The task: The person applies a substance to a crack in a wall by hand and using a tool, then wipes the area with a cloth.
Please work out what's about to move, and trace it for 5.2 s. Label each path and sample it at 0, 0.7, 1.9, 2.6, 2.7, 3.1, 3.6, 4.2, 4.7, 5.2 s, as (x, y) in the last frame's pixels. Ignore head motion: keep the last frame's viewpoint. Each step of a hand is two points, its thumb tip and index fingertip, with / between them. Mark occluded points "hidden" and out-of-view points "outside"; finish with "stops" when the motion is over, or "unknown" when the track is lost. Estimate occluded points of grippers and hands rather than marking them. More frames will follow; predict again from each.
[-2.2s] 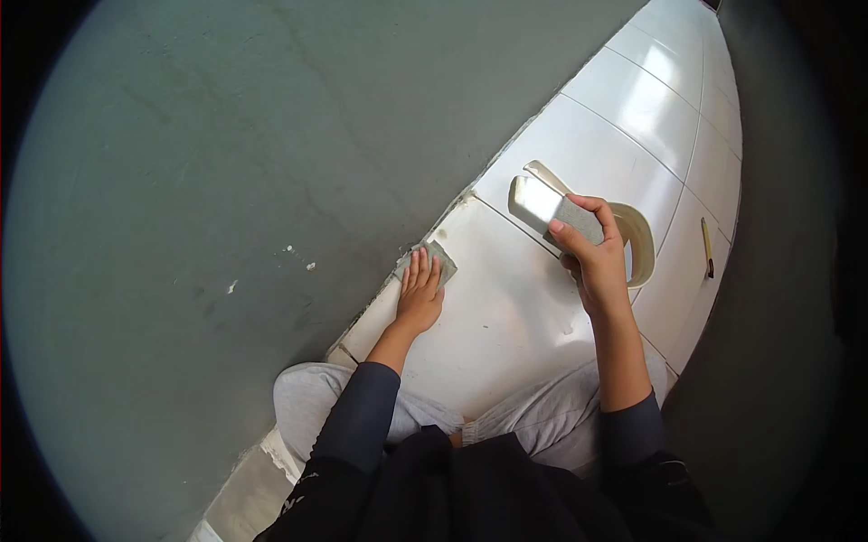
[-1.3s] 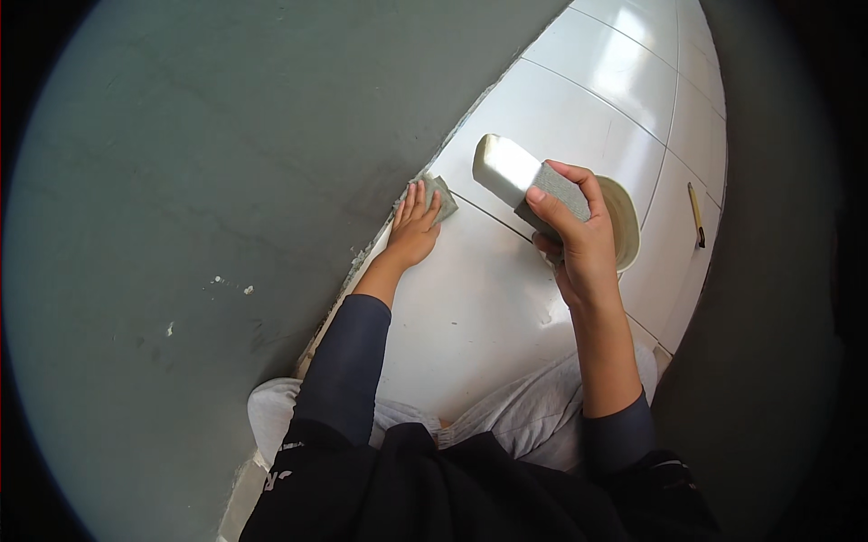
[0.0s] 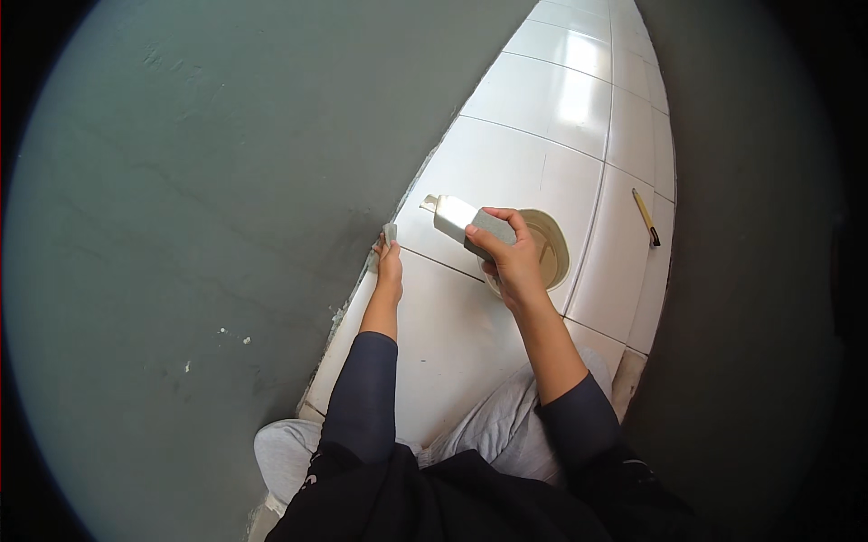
grey cloth rag: (389, 236) (487, 246) (528, 261) (525, 264) (530, 261) (526, 252) (526, 260) hidden hidden hidden
grey and white rubbing stone block: (472, 226) (585, 205) (589, 200) (588, 199) (589, 200) (587, 200) (587, 199) (574, 197) stops
left hand: (390, 242)/(385, 236) (479, 249)/(474, 219) (516, 271)/(516, 261) (512, 268)/(520, 256) (517, 269)/(521, 254) (516, 260)/(522, 239) (518, 270)/(521, 250) (532, 259)/(525, 251) (548, 253)/(530, 270) (545, 244)/(534, 251)
right hand: (471, 231)/(484, 216) (593, 204)/(601, 203) (600, 200)/(605, 199) (597, 200)/(602, 198) (600, 200)/(607, 199) (598, 200)/(604, 199) (598, 199)/(605, 198) (583, 198)/(590, 197) (582, 197)/(590, 197) (576, 196)/(585, 191)

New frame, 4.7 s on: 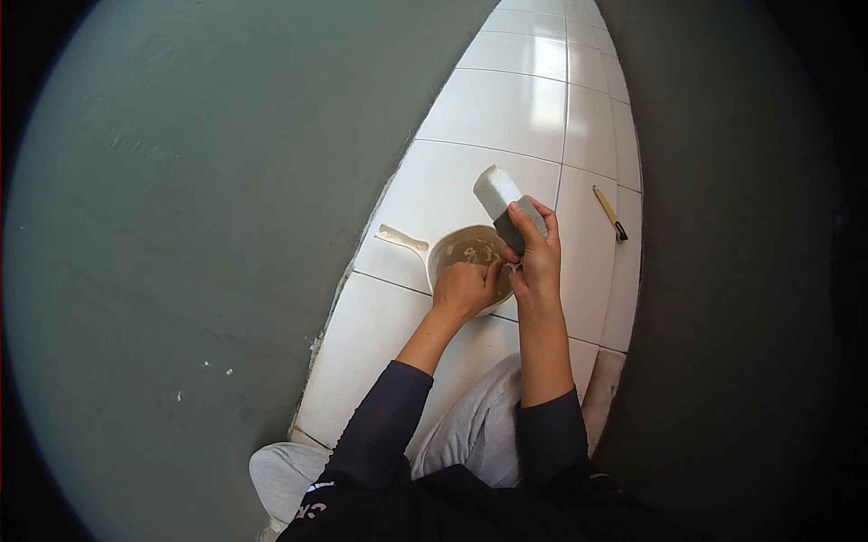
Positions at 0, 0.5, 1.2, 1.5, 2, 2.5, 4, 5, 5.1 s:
grey cloth rag: hidden hidden (361, 382) (334, 398) (331, 389) (327, 387) (390, 360) (380, 259) (379, 256)
grey and white rubbing stone block: (507, 207) (502, 208) (462, 221) (423, 259) (423, 301) (422, 305) (403, 312) (417, 302) (418, 301)
left hand: (498, 264)/(484, 283) (493, 256)/(485, 264) (360, 370)/(357, 351) (337, 395)/(327, 387) (321, 389)/(326, 379) (310, 380)/(321, 371) (421, 375)/(398, 351) (408, 268)/(394, 247) (402, 261)/(386, 244)
right hand: (514, 206)/(527, 202) (507, 205)/(522, 197) (461, 224)/(481, 209) (419, 266)/(440, 243) (416, 307)/(434, 287) (415, 311)/(431, 290) (399, 320)/(415, 295) (417, 309)/(436, 286) (419, 307)/(438, 285)

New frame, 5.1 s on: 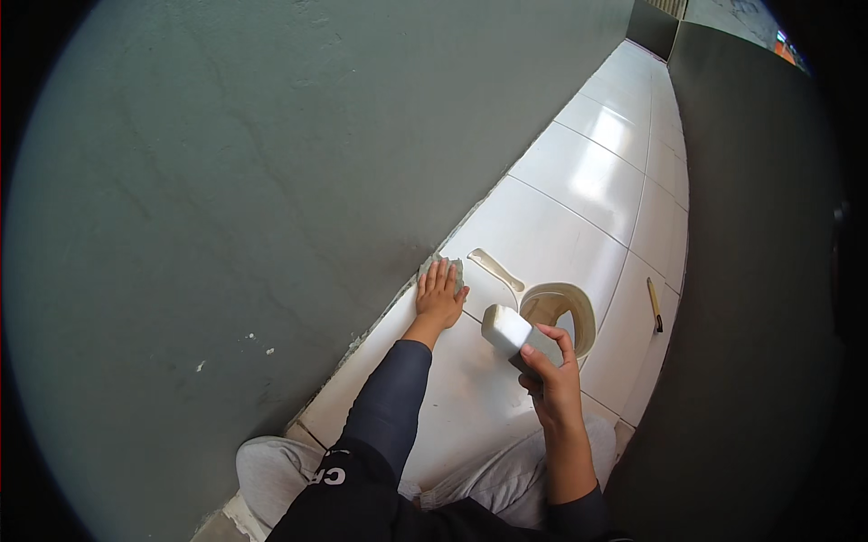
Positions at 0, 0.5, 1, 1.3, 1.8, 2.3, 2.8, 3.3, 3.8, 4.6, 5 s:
grey cloth rag: (442, 274) (436, 282) (408, 311) (390, 329) (358, 373) (331, 389) (327, 391) (451, 351) (556, 318) (551, 320) (559, 316)
grey and white rubbing stone block: (519, 340) (525, 341) (524, 341) (523, 341) (524, 340) (523, 337) (523, 333) (598, 305) (610, 310) stops
left hand: (466, 287)/(452, 265) (450, 294)/(436, 274) unknown
right hand: (524, 347)/(539, 329) (530, 345)/(543, 330) (530, 344)/(543, 329) (527, 345)/(540, 329) (526, 345)/(540, 327) (526, 340)/(540, 323) (525, 339)/(538, 322) (604, 307)/(610, 303) (608, 311)/(618, 309) stops

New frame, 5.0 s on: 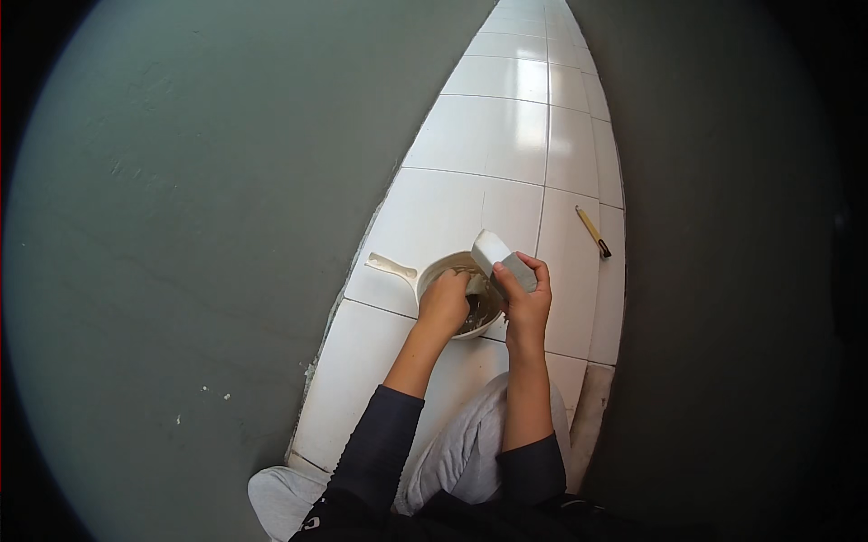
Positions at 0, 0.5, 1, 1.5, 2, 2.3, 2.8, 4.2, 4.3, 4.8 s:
grey cloth rag: (473, 285) (477, 297) (472, 289) hidden hidden hidden hidden (351, 360) (335, 379) (288, 426)
grey and white rubbing stone block: (503, 263) (503, 262) (502, 264) (500, 264) (501, 263) (504, 262) (509, 261) (463, 293) (460, 297) (478, 287)
left hand: (456, 297)/(467, 278) (463, 306)/(469, 285) (458, 305)/(466, 286) (480, 289)/(472, 277) (474, 292)/(473, 283) (484, 291)/(474, 297) (489, 293)/(483, 296) (335, 342)/(361, 338) (318, 364)/(343, 360) (278, 422)/(282, 414)
right hand: (499, 264)/(517, 258) (498, 265)/(517, 258) (498, 265)/(516, 257) (499, 264)/(517, 256) (500, 265)/(518, 256) (501, 264)/(518, 256) (509, 259)/(527, 251) (468, 304)/(466, 279) (470, 305)/(468, 281) (481, 301)/(484, 276)

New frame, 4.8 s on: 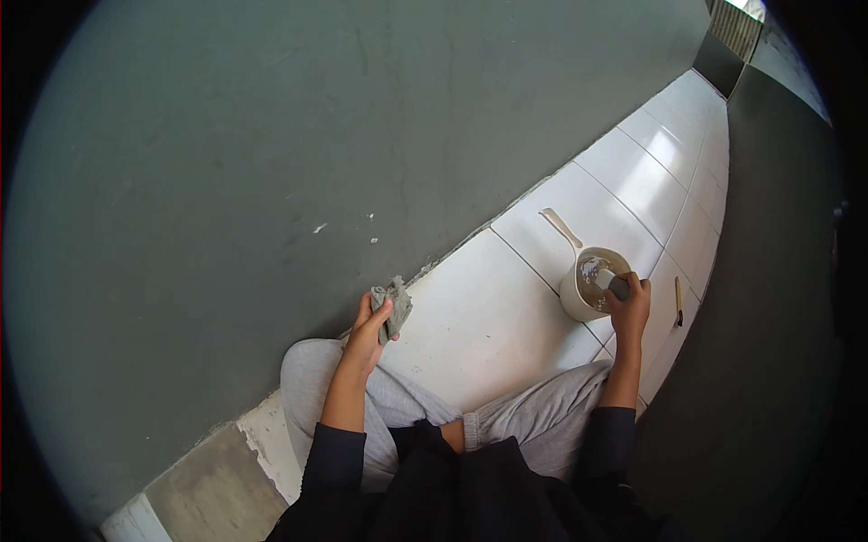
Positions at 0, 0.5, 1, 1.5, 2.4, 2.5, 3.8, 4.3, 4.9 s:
grey cloth rag: (392, 306) (395, 300) (413, 304) (411, 303) (409, 301) (408, 301) (397, 298) (396, 298) (388, 297)
grey and white rubbing stone block: (613, 283) (626, 284) (588, 276) (494, 302) (480, 279) (484, 265) (456, 278) (446, 291) (439, 297)
left hand: (388, 296)/(389, 291) (392, 298)/(391, 279) (396, 289)/(407, 298) (399, 294)/(410, 296) (389, 291)/(408, 304) (391, 289)/(409, 302) (378, 287)/(390, 294) (376, 288)/(389, 294) (367, 287)/(384, 293)
right hand: (609, 295)/(622, 278) (614, 288)/(627, 273) (596, 272)/(603, 268) (500, 314)/(496, 297) (487, 292)/(482, 270) (488, 273)/(484, 252) (467, 282)/(456, 271) (454, 303)/(446, 284) (448, 307)/(439, 288)

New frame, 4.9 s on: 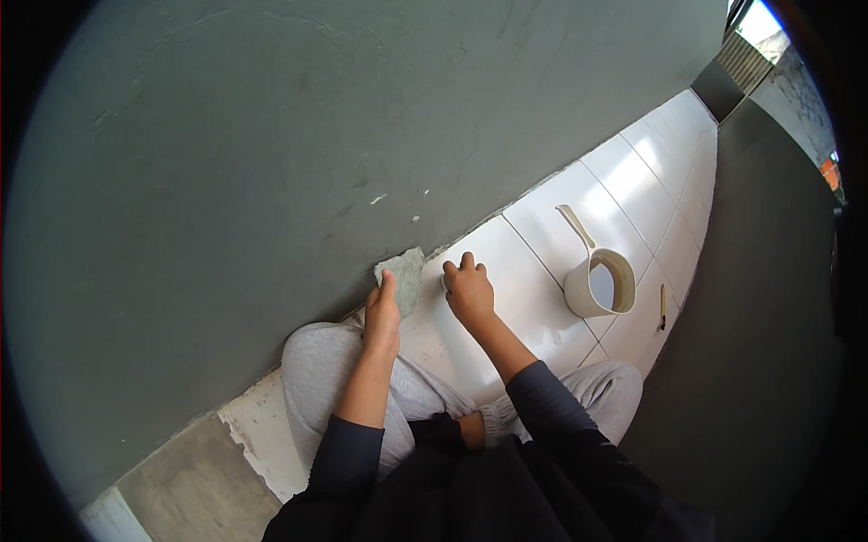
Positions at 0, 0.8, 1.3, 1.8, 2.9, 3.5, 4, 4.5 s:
grey and white rubbing stone block: (448, 282) (446, 257) (492, 305) (468, 295) (445, 259) (455, 250) (444, 257) (447, 252)
right hand: (456, 293)/(449, 273) (456, 272)/(445, 258) (501, 301)/(507, 301) (466, 301)/(478, 279) (450, 268)/(455, 246) stops

